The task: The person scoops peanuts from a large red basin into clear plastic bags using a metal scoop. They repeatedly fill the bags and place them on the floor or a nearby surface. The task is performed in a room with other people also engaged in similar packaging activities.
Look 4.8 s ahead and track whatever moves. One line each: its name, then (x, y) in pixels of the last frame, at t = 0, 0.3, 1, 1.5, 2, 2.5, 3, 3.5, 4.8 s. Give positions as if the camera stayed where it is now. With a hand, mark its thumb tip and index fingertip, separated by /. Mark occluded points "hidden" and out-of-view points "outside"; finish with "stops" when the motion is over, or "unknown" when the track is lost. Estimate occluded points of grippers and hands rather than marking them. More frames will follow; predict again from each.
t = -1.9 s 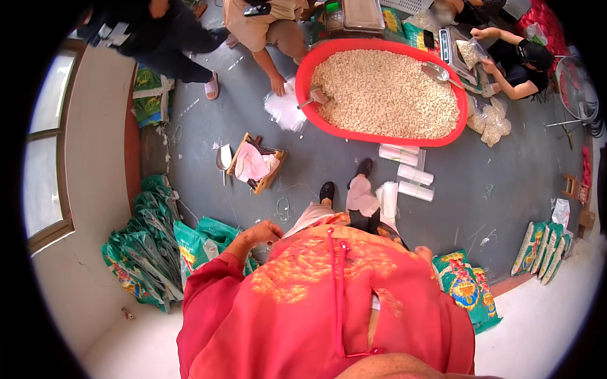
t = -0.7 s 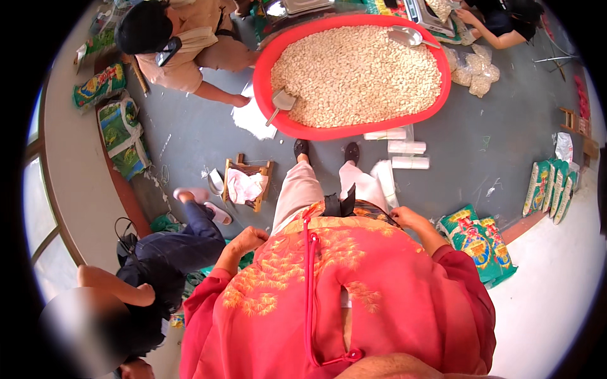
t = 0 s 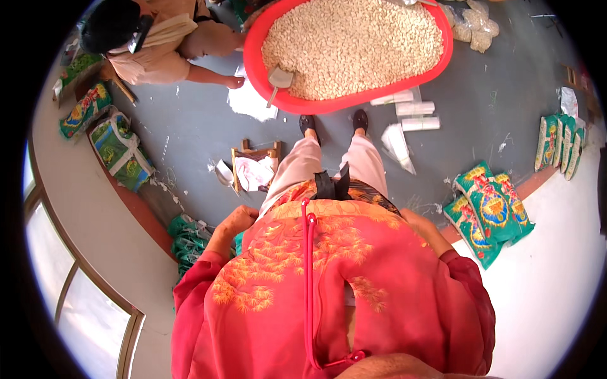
small wooden folding stool with pink cloth seat: (256, 170) (256, 170) (252, 168) (257, 181) (252, 165) (290, 162) (336, 175) (336, 175) (332, 181)
left hand: (261, 222)/(264, 220) (276, 230)/(279, 227) (274, 161)/(273, 158) (279, 172)/(280, 169) (269, 177)/(269, 177) (290, 186)/(291, 186) (296, 182)/(295, 180) (291, 209)/(286, 211) (326, 114)/(328, 111)
right hand: (400, 223)/(398, 226) (412, 222)/(414, 222) (417, 173)/(417, 175) (401, 166)/(400, 169) (394, 175)/(393, 178) (391, 183)/(390, 186) (395, 172)/(393, 175) (395, 213)/(399, 213) (340, 180)/(341, 181)

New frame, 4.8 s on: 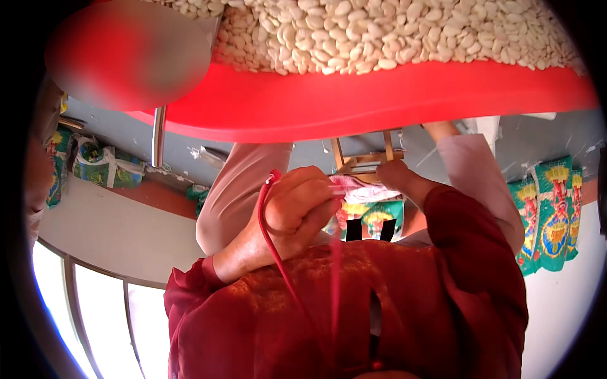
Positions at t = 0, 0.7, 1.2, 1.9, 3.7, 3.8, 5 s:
small wooden folding stool with pink cloth seat: (367, 173) (369, 124) hidden hidden hidden hidden hidden
left hand: (332, 202)/(337, 193) (359, 194)/(350, 192) (213, 306)/(210, 305) (246, 220)/(245, 220) (254, 70)/(247, 58) (251, 67)/(242, 54) (178, 38)/(175, 29)
right hand: (381, 173)/(383, 170) (357, 104)/(359, 99) (383, 235)/(382, 224) (503, 91)/(502, 79) (554, 125)/(554, 115) (554, 124)/(554, 116) (553, 113)/(552, 118)

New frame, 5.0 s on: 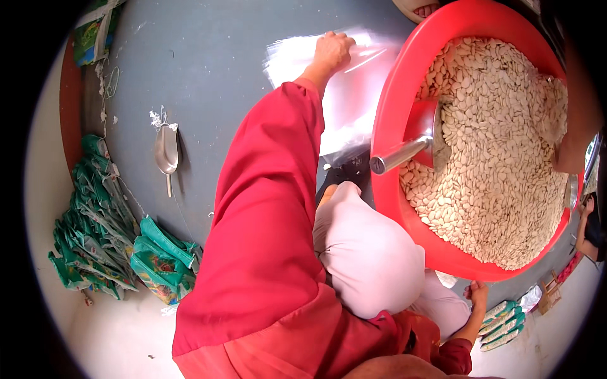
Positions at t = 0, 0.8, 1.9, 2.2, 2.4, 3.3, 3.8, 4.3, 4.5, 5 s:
clear plastic bag: (346, 90) (330, 106) (434, 321) (431, 291) (442, 282) (453, 295) (433, 317) (429, 296) (424, 298) (442, 272)
left hand: (343, 50)/(350, 43) (343, 109)/(343, 110) (430, 350)/(434, 352) (443, 293)/(451, 295) (449, 265)/(458, 266) (454, 276)/(460, 279) (461, 310)/(476, 297) (463, 293)/(450, 283) (465, 268)/(448, 268) (450, 284)/(474, 271)
right hand: (473, 280)/(470, 283) (469, 288)/(468, 286) (511, 314)/(512, 289) (475, 289)/(475, 282) (491, 292)/(491, 284) (481, 299)/(494, 294) (473, 314)/(479, 317) (479, 285)/(481, 278) (459, 307)/(465, 302) (462, 287)/(469, 268)

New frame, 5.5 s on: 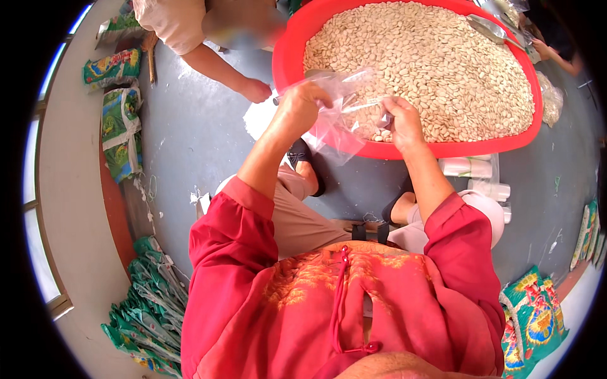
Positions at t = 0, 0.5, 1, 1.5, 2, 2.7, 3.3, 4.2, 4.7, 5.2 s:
clear plastic bag: (340, 114) (268, 62) (276, 38) (360, 88) (381, 141) (199, 98) (215, 75) (232, 107) (252, 109) (298, 103)
metal scoop: (321, 79) (321, 79) (321, 79) (321, 79) (321, 79) (321, 79) (326, 68) (322, 81) (346, 99) (429, 91)
left hand: (313, 104)/(327, 102) (235, 84)/(235, 61) (248, 79)/(246, 43) (420, 101)/(421, 92) (376, 105)/(391, 82) (230, 106)/(233, 72) (220, 107)/(221, 74) (262, 107)/(266, 76) (275, 108)/(282, 79) (323, 84)/(323, 77)
right hand: (386, 99)/(383, 101) (352, 99)/(344, 107) (301, 76)/(293, 78) (444, 76)/(435, 71) (433, 105)/(419, 105) (304, 69)/(295, 72) (334, 64)/(315, 66) (297, 81)/(298, 86) (350, 114)/(345, 109) (448, 117)/(453, 117)

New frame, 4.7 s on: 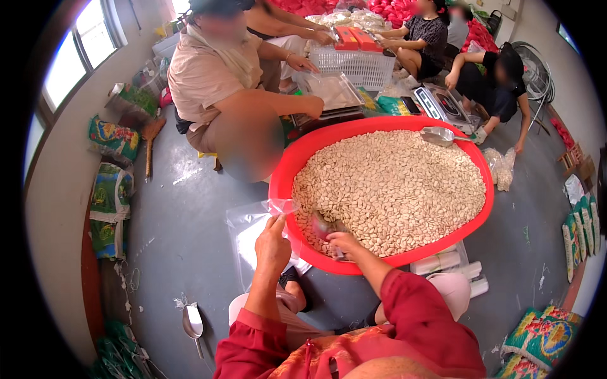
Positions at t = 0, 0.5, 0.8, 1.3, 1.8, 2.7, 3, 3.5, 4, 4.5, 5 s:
clear plastic bag: (261, 237) (294, 233) (309, 232) (336, 234) (327, 235) (333, 211) (356, 223) (348, 221) (339, 225) (349, 228) (354, 231)
metal scoop: (326, 227) (393, 211) (422, 214) (399, 210) (384, 197) (382, 221) (372, 223) (410, 209) (370, 214) (384, 205) (364, 222)
left hand: (279, 238)/(285, 215) (314, 219)/(313, 213) (321, 227)/(332, 205) (332, 231)/(341, 204) (331, 217)/(336, 200) (373, 213)/(379, 196) (379, 219)/(390, 200) (340, 220)/(339, 198) (333, 226)/(329, 206) (352, 215)/(350, 193) (356, 218)/(358, 197)
right hand: (330, 240)/(326, 236) (411, 228)/(415, 227) (444, 238)/(446, 237) (406, 224)/(413, 218) (395, 223)/(398, 222) (405, 238)/(407, 234) (392, 240)/(395, 234) (438, 221)/(440, 216) (373, 230)/(378, 228) (412, 224)/(414, 223) (380, 223)/(378, 220)

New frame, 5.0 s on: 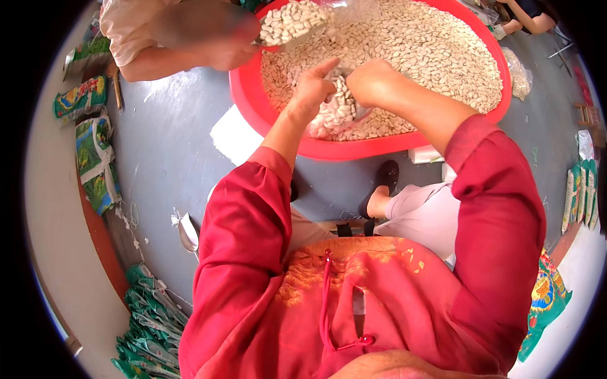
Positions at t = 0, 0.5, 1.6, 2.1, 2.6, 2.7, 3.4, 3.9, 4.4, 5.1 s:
clear plastic bag: (334, 106) (321, 109) (314, 98) (313, 103) (307, 93) (300, 101) (283, 67) (287, 27) (303, 36) (303, 36)
metal scoop: (346, 95) (393, 83) (412, 73) (415, 80) (416, 82) (417, 84) (416, 88) (405, 87) (404, 97) (397, 91)
left hand: (335, 90)/(338, 64) (290, 95)/(284, 70) (317, 91)/(313, 94) (325, 124)/(313, 125) (307, 95)/(304, 94) (299, 110)/(297, 109) (278, 46)/(275, 46) outside (213, 116)/(216, 114) (252, 140)/(252, 141)
right hand: (368, 97)/(366, 92) (423, 110)/(429, 104) (430, 115)/(438, 115) (435, 121)/(442, 119) (438, 123)/(444, 122) (439, 125)/(445, 125) (440, 126)/(447, 126) (434, 121)/(439, 118) (430, 128)/(432, 122) (418, 122)/(422, 120)

